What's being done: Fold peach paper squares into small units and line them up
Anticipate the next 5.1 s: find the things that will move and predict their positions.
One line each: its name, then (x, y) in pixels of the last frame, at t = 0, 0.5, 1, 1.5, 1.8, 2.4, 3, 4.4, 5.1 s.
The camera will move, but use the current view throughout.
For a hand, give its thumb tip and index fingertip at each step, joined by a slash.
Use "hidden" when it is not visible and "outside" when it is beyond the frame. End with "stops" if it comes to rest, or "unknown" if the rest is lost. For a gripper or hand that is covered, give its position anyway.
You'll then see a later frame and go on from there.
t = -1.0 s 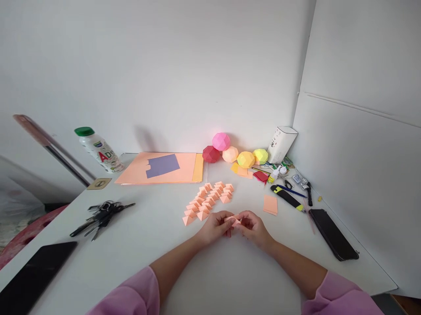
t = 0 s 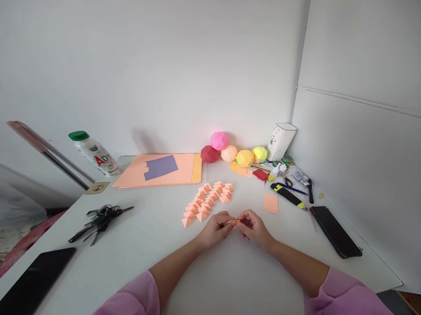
left hand: (236, 220)/(238, 233) (236, 220)/(234, 235) (234, 219)/(225, 237) (235, 220)/(239, 224) (234, 219)/(239, 224) (233, 221)/(231, 230) (237, 226)/(234, 230) (238, 227)/(228, 235) (234, 218)/(227, 240)

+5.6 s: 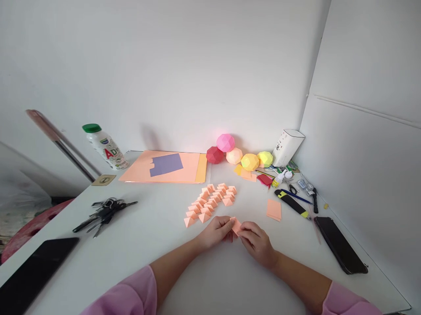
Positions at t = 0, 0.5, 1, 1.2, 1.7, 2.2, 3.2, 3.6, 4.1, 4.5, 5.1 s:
right hand: (243, 235)/(237, 237) (244, 234)/(239, 239) (239, 239)/(237, 232) (240, 238)/(238, 234) (243, 235)/(242, 237) (244, 235)/(245, 239) (243, 234)/(238, 235) (242, 236)/(235, 234) (243, 236)/(235, 237) (242, 231)/(237, 233) (239, 227)/(242, 231)

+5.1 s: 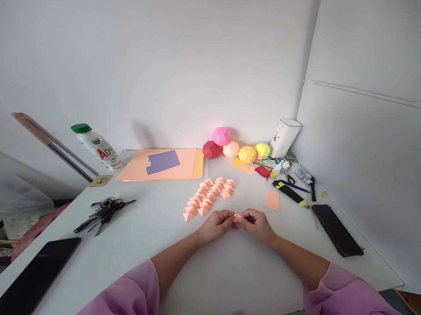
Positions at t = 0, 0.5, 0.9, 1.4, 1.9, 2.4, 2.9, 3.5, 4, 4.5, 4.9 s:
left hand: (237, 217)/(241, 225) (239, 219)/(241, 223) (238, 226)/(238, 219) (237, 221)/(236, 226) (235, 222)/(233, 227) (235, 217)/(230, 223) (238, 220)/(231, 224) (238, 222)/(229, 225) (237, 217)/(232, 222) (236, 213)/(234, 220) (236, 217)/(239, 217)

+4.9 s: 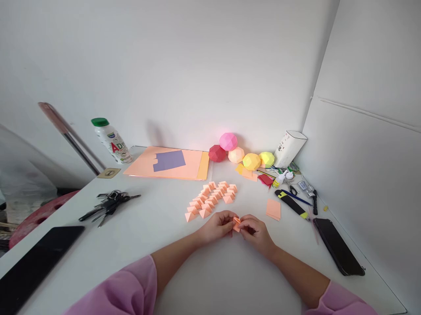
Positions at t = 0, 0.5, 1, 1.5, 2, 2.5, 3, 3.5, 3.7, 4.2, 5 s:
left hand: (237, 223)/(240, 223) (239, 224)/(241, 222) (238, 226)/(242, 228) (239, 227)/(242, 228) (238, 227)/(243, 224) (237, 232)/(243, 222) (238, 231)/(242, 219) (238, 232)/(243, 221) (237, 227)/(241, 219) stops

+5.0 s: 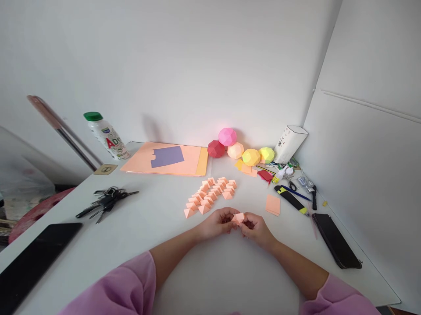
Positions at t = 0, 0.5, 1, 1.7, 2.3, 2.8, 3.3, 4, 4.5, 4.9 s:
left hand: (238, 223)/(242, 218) (239, 222)/(244, 218) (239, 221)/(244, 218) (239, 222)/(236, 224) (237, 217)/(233, 223) (240, 222)/(241, 224) (240, 222)/(243, 222) (240, 225)/(245, 224) (238, 219)/(243, 212) (238, 220)/(242, 222)
right hand: (239, 224)/(242, 229) (239, 224)/(239, 228) (240, 223)/(239, 227) (237, 225)/(242, 236) (241, 226)/(236, 222) (240, 227)/(235, 226) (241, 225)/(236, 224) (239, 222)/(239, 224) (239, 221)/(238, 219) (240, 220)/(238, 223)

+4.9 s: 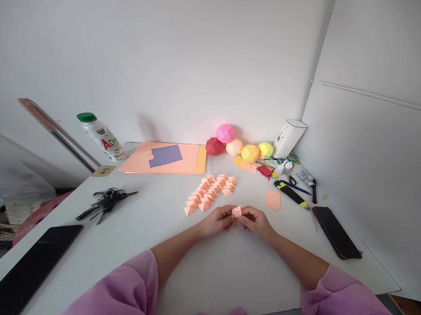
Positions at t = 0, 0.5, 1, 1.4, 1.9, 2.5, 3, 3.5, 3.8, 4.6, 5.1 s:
left hand: (238, 216)/(242, 218) (238, 218)/(244, 219) (239, 221)/(246, 214) (239, 219)/(245, 215) (238, 216)/(246, 215) (238, 217)/(231, 223) (236, 220)/(231, 224) (234, 216)/(231, 219) (240, 218)/(233, 224) (241, 220)/(235, 222) (236, 213)/(238, 221)
right hand: (240, 216)/(238, 219) (241, 216)/(241, 221) (238, 223)/(244, 229) (242, 225)/(242, 228) (238, 221)/(244, 225) (241, 217)/(244, 223) (240, 220)/(242, 221) (243, 218)/(243, 219) (240, 219)/(241, 215) (240, 221)/(240, 221) (241, 215)/(242, 218)

